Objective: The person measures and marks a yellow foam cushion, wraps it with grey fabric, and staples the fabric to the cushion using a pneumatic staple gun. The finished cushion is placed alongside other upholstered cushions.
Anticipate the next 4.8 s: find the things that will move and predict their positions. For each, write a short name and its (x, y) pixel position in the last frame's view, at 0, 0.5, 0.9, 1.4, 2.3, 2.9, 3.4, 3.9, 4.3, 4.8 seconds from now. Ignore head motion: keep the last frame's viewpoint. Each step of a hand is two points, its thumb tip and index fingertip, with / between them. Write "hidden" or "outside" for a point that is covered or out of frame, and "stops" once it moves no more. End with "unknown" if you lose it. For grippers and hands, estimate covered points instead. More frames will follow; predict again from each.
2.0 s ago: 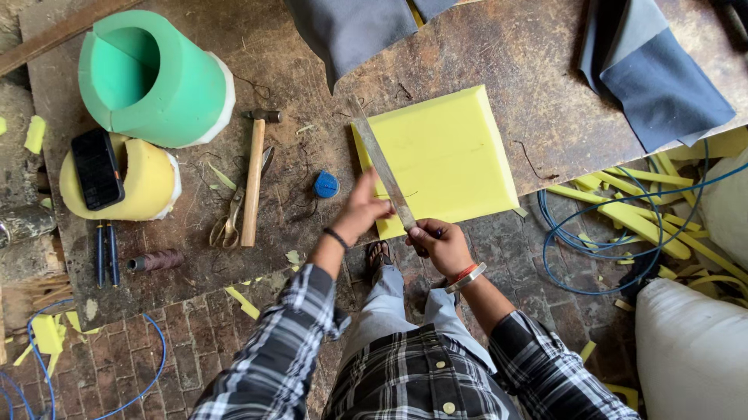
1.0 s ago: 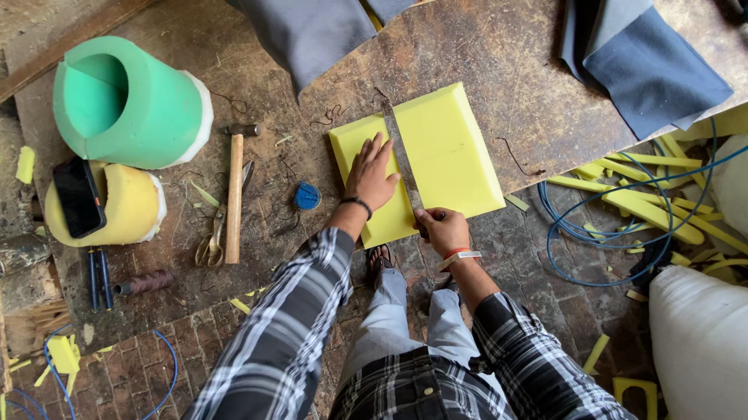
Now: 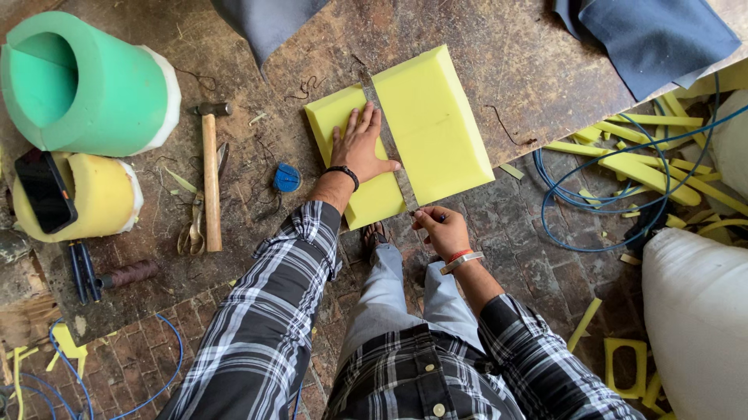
flat metal ruler blade: (389, 142) (389, 141) (392, 141) (395, 140) (397, 141) (380, 128) (292, 164) (240, 158) (241, 155) (238, 147)
small dark blue marker pen: (437, 217) (436, 215) (447, 197) (391, 85) (416, 171) (493, 250) (467, 222) (337, 207) (289, 147) (248, 146)
left hand: (397, 168)/(378, 108) (397, 168)/(377, 107) (400, 169)/(380, 108) (401, 169)/(382, 107) (404, 169)/(383, 105) (415, 200)/(399, 172) (307, 210)/(292, 190) (261, 206)/(252, 190) (255, 222)/(256, 213) (230, 233)/(229, 224)
right hand: (417, 210)/(414, 216) (417, 208)/(415, 213) (459, 164)/(428, 178) (387, 77)/(388, 75) (418, 178)/(419, 179) (492, 253)/(493, 241) (468, 229)/(461, 215) (328, 212)/(329, 197) (272, 151)/(280, 140) (262, 183)/(263, 177)

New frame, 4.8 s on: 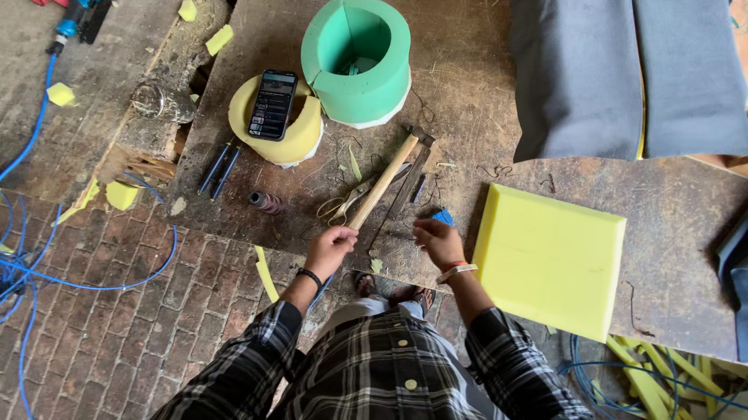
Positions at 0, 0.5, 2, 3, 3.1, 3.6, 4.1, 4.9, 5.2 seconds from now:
metal glue spray gun: (164, 103) (164, 103) (246, 247) (657, 325) (648, 310) (661, 256) (660, 300) (660, 343) (629, 343)
blue air hose: hidden hidden (204, 337) outside outside outside outside outside outside
left hand: (353, 241)/(356, 233) (193, 139)/(161, 121) (221, 273)/(215, 188) (430, 418)/(418, 419) (417, 409)/(408, 414) (400, 401)/(392, 400) (405, 396)/(402, 386) (407, 404)/(405, 384) (410, 395)/(405, 378)
right hand: (414, 228)/(413, 222) (321, 185)/(321, 181) (238, 313)/(275, 273) (580, 345)/(586, 337) (583, 335)/(587, 330) (601, 286)/(602, 283) (599, 328)/(601, 324) (595, 371)/(603, 353) (576, 374)/(598, 348)

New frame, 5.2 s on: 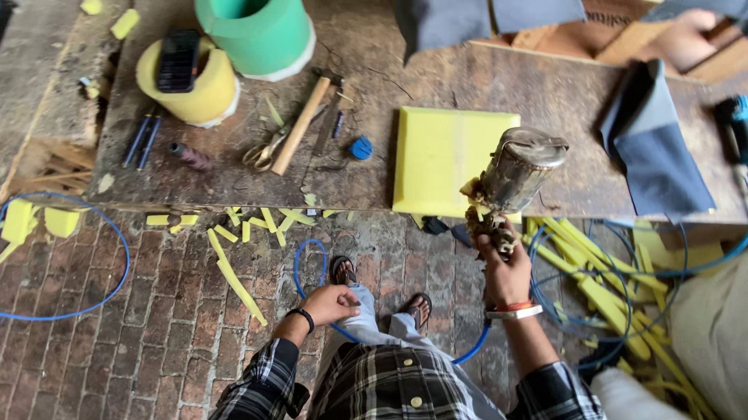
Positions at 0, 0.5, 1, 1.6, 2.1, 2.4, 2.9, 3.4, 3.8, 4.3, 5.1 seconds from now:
metal glue spray gun: (508, 187) (270, 125) (48, 77) (79, 74) (103, 68) (96, 76) (77, 91) stops
blue air hose: (467, 354) (190, 244) (131, 198) (134, 223) (117, 216) (119, 217) (112, 200) hidden hidden hidden hidden
left hand: (359, 313)/(356, 303) (300, 213)/(290, 198) (97, 148)/(101, 153) (114, 135)/(117, 139) (130, 130)/(129, 131) (130, 136)/(129, 138) (128, 155)/(124, 142) (151, 85)/(183, 74) (183, 57)/(233, 51) (295, 79)/(267, 23) (288, 81)/(250, 22)
right hand: (484, 238)/(501, 216) (266, 217)/(290, 158) (188, 155)/(197, 141) (217, 150)/(229, 144) (211, 145)/(223, 145) (216, 141)/(227, 140) (217, 103)/(219, 105) (330, 110)/(306, 95) (395, 111)/(364, 104) (405, 113)/(383, 111) (325, 90)/(315, 89)

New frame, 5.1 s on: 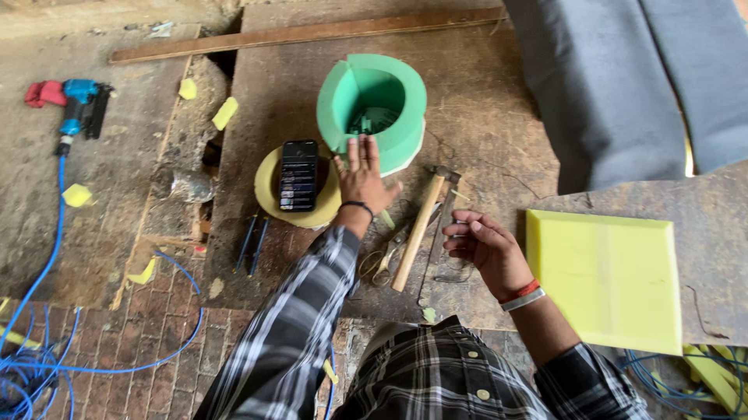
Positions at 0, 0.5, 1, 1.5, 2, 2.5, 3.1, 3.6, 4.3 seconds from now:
left hand: (405, 182)/(371, 127) (335, 213)/(375, 162) (446, 276)/(447, 197) (534, 348)/(536, 252) (738, 407)/(695, 297) outside outside outside outside
right hand: (475, 224)/(457, 215) (453, 211)/(436, 196) (477, 192)/(449, 195) (574, 261)/(532, 254) (699, 312)/(667, 301) outside outside outside outside

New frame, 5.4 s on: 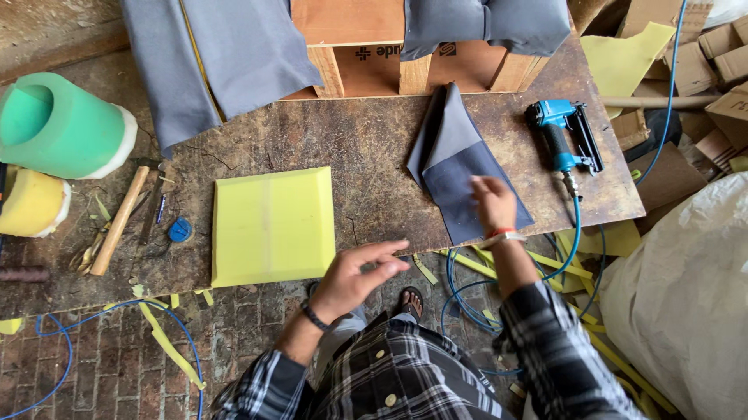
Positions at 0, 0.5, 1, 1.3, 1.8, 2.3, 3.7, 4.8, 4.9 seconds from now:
dark grey stitched fabric piece: (459, 169) (453, 167) (359, 225) (252, 289) (220, 271) (254, 248) (246, 238) (252, 230) (243, 222)
left hand: (394, 265)/(405, 250) (355, 271)/(361, 257) (320, 247)/(332, 217) (162, 278)/(149, 263) (214, 209)/(215, 200) (279, 184)/(281, 175) (273, 243)/(281, 224) (245, 310)/(261, 281) (235, 279)/(248, 266)
right hand: (475, 174)/(470, 179) (495, 186)/(497, 173) (432, 240)/(411, 230) (333, 285)/(324, 273) (239, 313)/(236, 305) (263, 299)/(271, 292) (254, 307)/(264, 298) (268, 308)/(285, 289) (264, 310)/(269, 275)

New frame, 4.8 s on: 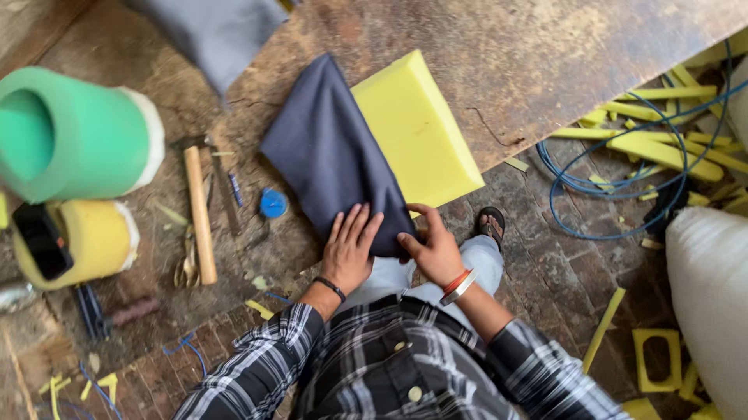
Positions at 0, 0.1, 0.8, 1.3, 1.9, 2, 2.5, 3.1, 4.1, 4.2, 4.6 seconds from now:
dark grey stitched fabric piece: (339, 157) (330, 149) (315, 120) (312, 126) (325, 156) (324, 157) (331, 155) (339, 190) (339, 182) (343, 183) (356, 181)
left hand: (371, 250)/(378, 212) (347, 221)/(356, 201) (295, 125)/(285, 111) (305, 165)/(313, 148) (347, 237)/(358, 226) (351, 231)/(356, 211) (396, 182)/(382, 149) (395, 194)/(398, 193) (351, 142)/(348, 139) (357, 144)/(354, 135) (370, 142)/(373, 117)
right hand: (401, 238)/(407, 212) (407, 239)/(391, 198) (369, 120)/(378, 121) (393, 173)/(385, 155) (427, 211)/(391, 179) (433, 209)/(392, 181) (331, 62)/(343, 39) (393, 183)/(368, 174) (366, 136)/(347, 122) (364, 123)/(347, 109) (354, 68)/(356, 62)

